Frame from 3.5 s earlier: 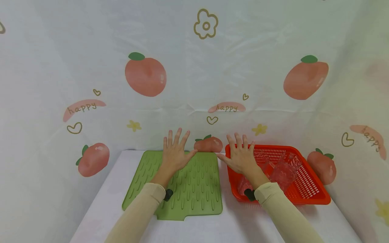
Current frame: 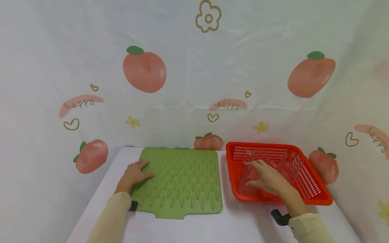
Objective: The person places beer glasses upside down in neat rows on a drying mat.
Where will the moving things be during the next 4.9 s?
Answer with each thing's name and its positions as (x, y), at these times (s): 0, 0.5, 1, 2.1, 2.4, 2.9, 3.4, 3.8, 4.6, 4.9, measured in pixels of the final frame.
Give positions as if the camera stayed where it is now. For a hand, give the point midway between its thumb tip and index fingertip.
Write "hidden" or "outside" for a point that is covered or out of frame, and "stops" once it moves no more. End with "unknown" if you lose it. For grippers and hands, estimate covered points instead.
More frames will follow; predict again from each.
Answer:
clear glass beer mug: (250, 178) (250, 178) (250, 175) (240, 154) (233, 154) (221, 154) (208, 156) (199, 159) (181, 161) (177, 161)
right hand: (245, 176) (245, 175) (247, 170) (250, 149) (244, 148) (232, 150) (219, 153) (210, 156) (192, 159) (188, 159)

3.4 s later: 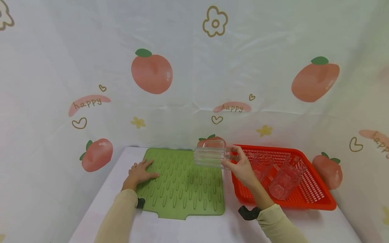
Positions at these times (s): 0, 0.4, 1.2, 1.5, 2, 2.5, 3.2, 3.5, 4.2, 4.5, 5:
clear glass beer mug: (212, 157) (204, 160) (186, 161) (182, 161) (175, 162) (167, 157) (166, 153) (165, 154) (164, 156) stops
left hand: (152, 168) (152, 168) (153, 169) (153, 169) (153, 169) (151, 170) (152, 169) (152, 169) (148, 159) (150, 152) (150, 150)
right hand: (223, 155) (214, 158) (196, 160) (192, 160) (185, 159) (177, 155) (173, 151) (172, 151) (171, 152) stops

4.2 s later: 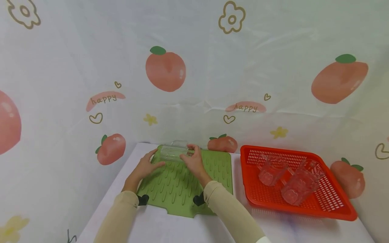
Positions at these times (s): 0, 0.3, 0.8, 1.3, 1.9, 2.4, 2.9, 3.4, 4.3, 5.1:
left hand: (159, 156) (161, 149) (161, 147) (164, 147) (163, 145) (167, 144) (158, 141) (153, 157) (152, 168) (153, 168)
right hand: (182, 150) (181, 152) (180, 153) (181, 153) (176, 159) (174, 159) (175, 158) (176, 157) (173, 156) (171, 155)

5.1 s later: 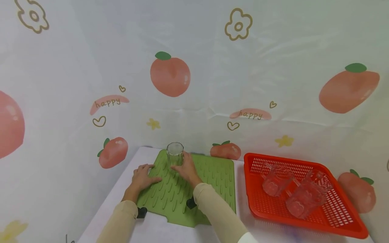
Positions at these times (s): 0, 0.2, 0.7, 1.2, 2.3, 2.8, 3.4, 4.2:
right hand: (173, 160) (172, 159) (169, 159) (169, 159) (177, 158) (181, 160) (189, 160) (198, 162)

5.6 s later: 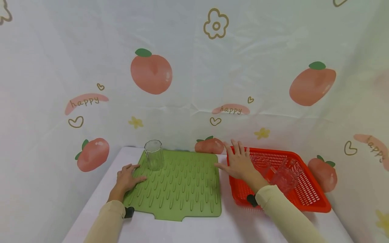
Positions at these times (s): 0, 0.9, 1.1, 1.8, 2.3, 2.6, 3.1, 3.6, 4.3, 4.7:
clear glass beer mug: (260, 168) (260, 168) (260, 168) (260, 168) (256, 170) (256, 170) (255, 168) (253, 163) (249, 158) (247, 156)
right hand: (219, 154) (243, 155) (245, 155) (246, 160) (249, 163) (250, 165) (248, 164) (249, 159) (246, 153) (245, 149)

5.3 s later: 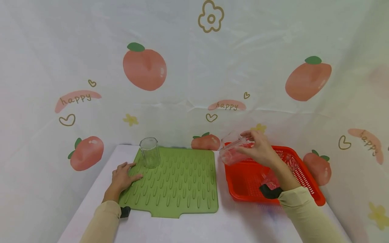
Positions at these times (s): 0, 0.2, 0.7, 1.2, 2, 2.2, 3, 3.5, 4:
clear glass beer mug: (237, 151) (233, 151) (225, 153) (216, 156) (204, 156) (202, 154) (194, 149) stops
right hand: (238, 143) (235, 142) (227, 146) (221, 149) (210, 149) (208, 146) (200, 141) (198, 142) (196, 142)

